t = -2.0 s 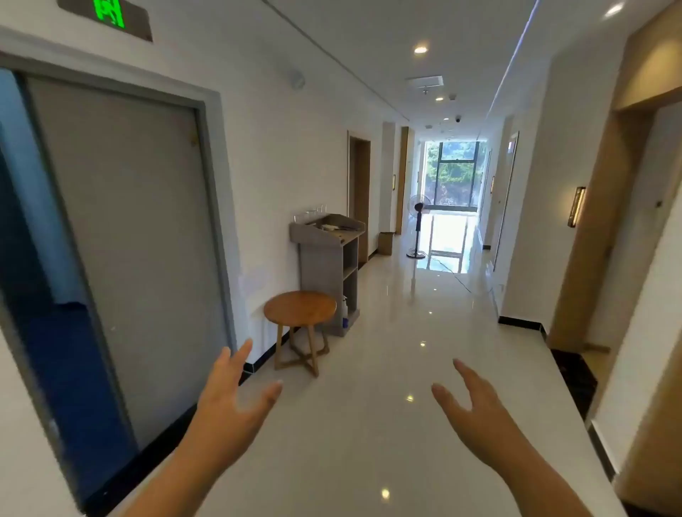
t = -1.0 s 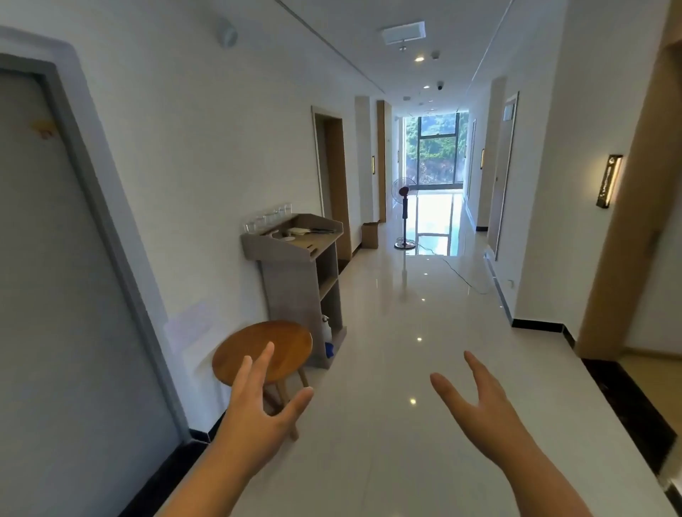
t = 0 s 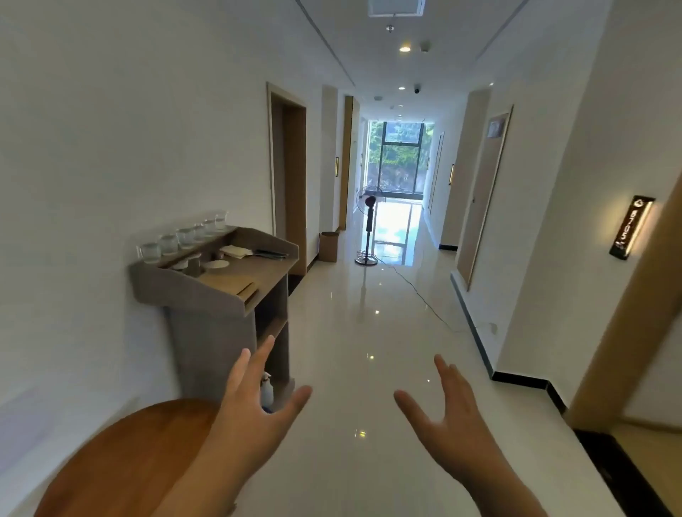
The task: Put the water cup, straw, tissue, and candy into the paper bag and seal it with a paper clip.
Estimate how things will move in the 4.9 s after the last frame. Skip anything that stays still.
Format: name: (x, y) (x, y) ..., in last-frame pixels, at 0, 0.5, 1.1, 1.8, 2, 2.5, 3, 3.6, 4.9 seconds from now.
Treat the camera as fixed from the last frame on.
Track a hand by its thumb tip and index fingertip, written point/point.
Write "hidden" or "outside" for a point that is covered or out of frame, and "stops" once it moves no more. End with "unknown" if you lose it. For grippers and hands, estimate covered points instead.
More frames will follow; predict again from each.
brown paper bag with handles: (229, 285) (229, 285) (229, 285) (229, 285) (229, 285) (225, 280) (223, 279) (233, 221) (246, 215)
left hand: (310, 386)/(274, 336) (315, 283)/(281, 260) (260, 268)/(231, 259) (222, 275)/(206, 271) (220, 278)/(203, 276) (220, 279)/(208, 283) (217, 283)/(213, 286) (220, 247)/(222, 247) (244, 218)/(244, 212)
right hand: (402, 390)/(443, 348) (392, 276)/(407, 266) (331, 246)/(346, 237) (265, 233)/(273, 231) (244, 236)/(245, 235) (217, 275)/(222, 275) (218, 273)/(216, 272) (235, 218)/(233, 223) (248, 214)/(247, 214)

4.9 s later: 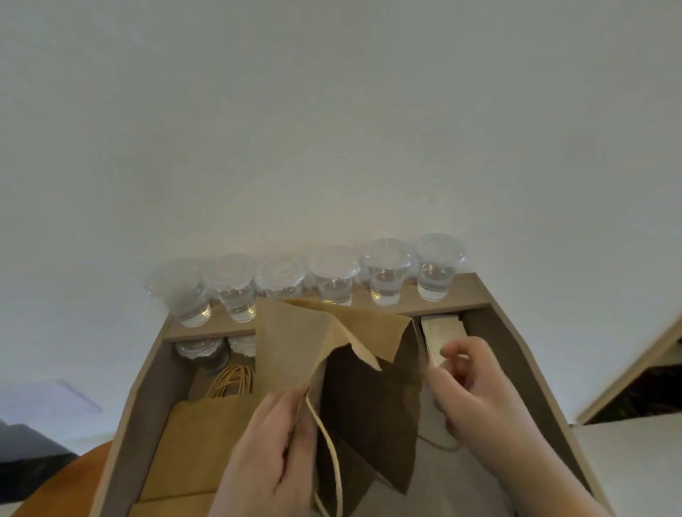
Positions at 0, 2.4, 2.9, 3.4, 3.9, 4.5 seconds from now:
brown paper bag with handles: (341, 400) (222, 433) (275, 442) (320, 429) (381, 446) (364, 468)
lidded clear water cup: hidden (306, 364) (364, 422) (414, 406) (381, 325) (336, 421)
left hand: (320, 412)/(333, 386) (134, 449)/(163, 451) (215, 411)/(210, 445) (258, 395)/(261, 422) (328, 388)/(332, 407) (303, 400)/(315, 408)
right hand: (411, 371)/(426, 355) (289, 390)/(328, 336) (346, 456)/(363, 372) (391, 439)/(418, 370) (357, 375)/(390, 256) (345, 455)/(337, 381)

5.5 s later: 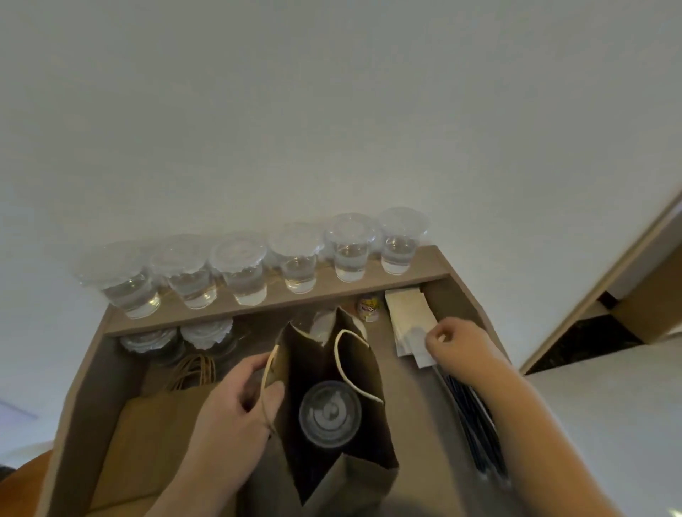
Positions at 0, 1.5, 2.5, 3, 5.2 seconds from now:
brown paper bag with handles: (332, 442) (332, 453) (338, 435) (340, 423) (348, 425)
lidded clear water cup: (329, 414) (329, 414) (329, 414) (329, 414) (335, 395)
folded beige tissue: hidden hidden (412, 318) (409, 312) (341, 422)
left hand: (281, 380)/(285, 352) (281, 385)/(282, 367) (295, 376)/(293, 358) (298, 372)/(293, 350) (291, 393)/(300, 361)
right hand: (433, 331)/(429, 339) (492, 317)/(489, 311) (412, 353)/(406, 343) (399, 327)/(408, 319) (308, 508)/(305, 495)

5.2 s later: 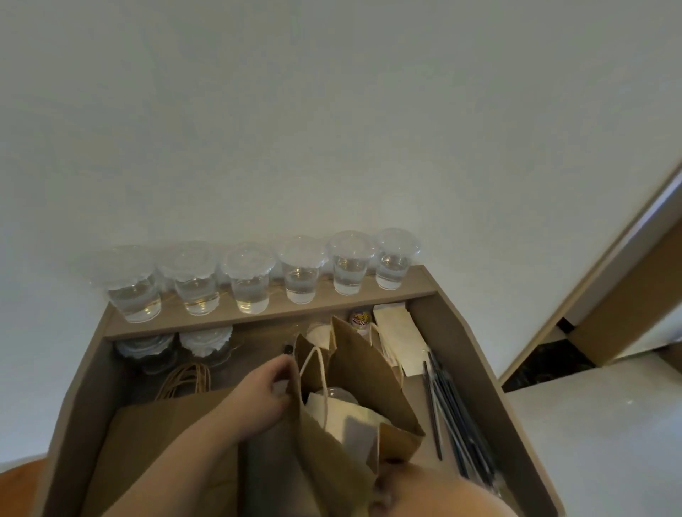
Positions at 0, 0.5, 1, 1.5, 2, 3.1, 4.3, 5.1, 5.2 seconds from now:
brown paper bag with handles: (352, 426) (337, 422) (357, 416) (351, 407) (334, 412) (326, 440) (326, 440) (319, 458) (320, 458)
lidded clear water cup: (339, 398) (347, 387) (374, 381) hidden hidden (322, 406) hidden hidden hidden
green paper clip: hidden hidden hidden hidden hidden (342, 334) (321, 371) (311, 399) (312, 398)
left hand: (296, 397)/(305, 366) (298, 449)/(294, 428) (330, 401)/(288, 322) (320, 408)/(307, 397) (311, 424)/(293, 410) (267, 360)/(288, 340) (308, 467)/(288, 355) (317, 402)/(312, 398) (315, 403)/(313, 397)
right hand: (313, 507)/(308, 496) (384, 446)/(377, 428) (392, 413)/(414, 318) (381, 377)/(378, 378) (362, 320)/(357, 318) (348, 336)/(341, 329) (321, 369)/(320, 371) (318, 396)/(318, 399) (321, 392)/(319, 397)

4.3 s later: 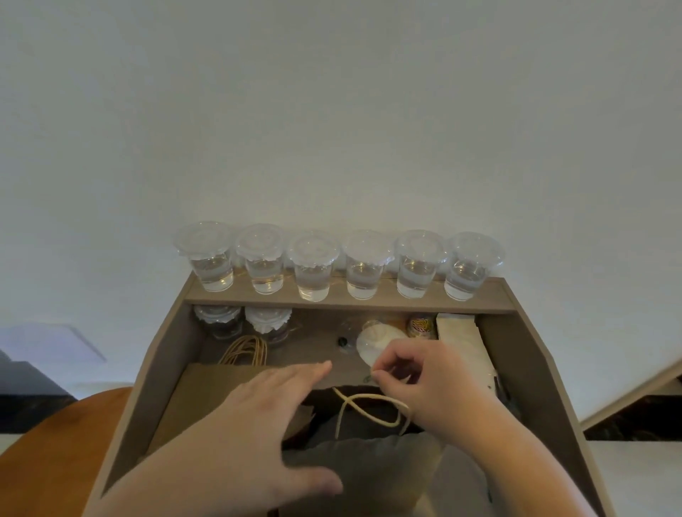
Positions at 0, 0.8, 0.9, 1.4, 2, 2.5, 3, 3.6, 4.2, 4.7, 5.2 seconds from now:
brown paper bag with handles: (368, 467) (356, 468) (357, 469) (355, 472) (342, 468) (353, 458) outside hidden outside outside outside
green paper clip: (372, 377) (357, 405) (357, 404) hidden hidden (363, 408) (398, 498) hidden outside hidden hidden
left hand: (342, 478)/(339, 354) (362, 411)/(358, 403) (360, 411)/(359, 403) (368, 414)/(371, 401) (328, 418)/(337, 405) (318, 425)/(323, 385) outside unknown
right hand: (372, 375)/(370, 378) (364, 404)/(364, 407) (367, 401)/(365, 405) (366, 409)/(364, 408) (347, 396)/(351, 405) (412, 428)/(408, 404) (465, 480)/(418, 452) unknown

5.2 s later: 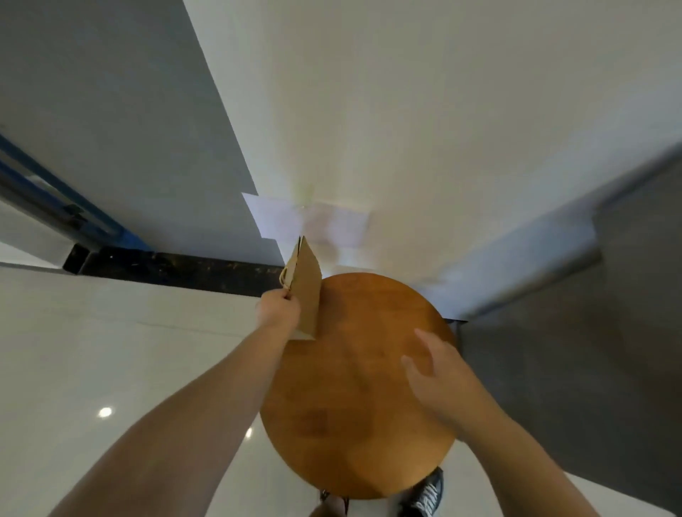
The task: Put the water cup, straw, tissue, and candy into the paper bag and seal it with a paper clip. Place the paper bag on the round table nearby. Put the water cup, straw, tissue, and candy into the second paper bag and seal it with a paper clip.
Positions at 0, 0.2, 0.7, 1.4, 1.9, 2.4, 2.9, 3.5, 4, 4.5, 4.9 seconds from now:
brown paper bag with handles: (305, 290) (308, 284) (313, 289) (319, 286) stops
left hand: (290, 297)/(297, 302) (294, 289)/(301, 290) (296, 298)/(302, 295) (392, 263)/(363, 208) outside outside outside unknown
right hand: (400, 353)/(416, 323) (396, 346)/(411, 318) (393, 342)/(405, 317) (466, 333)/(481, 301) outside outside outside unknown

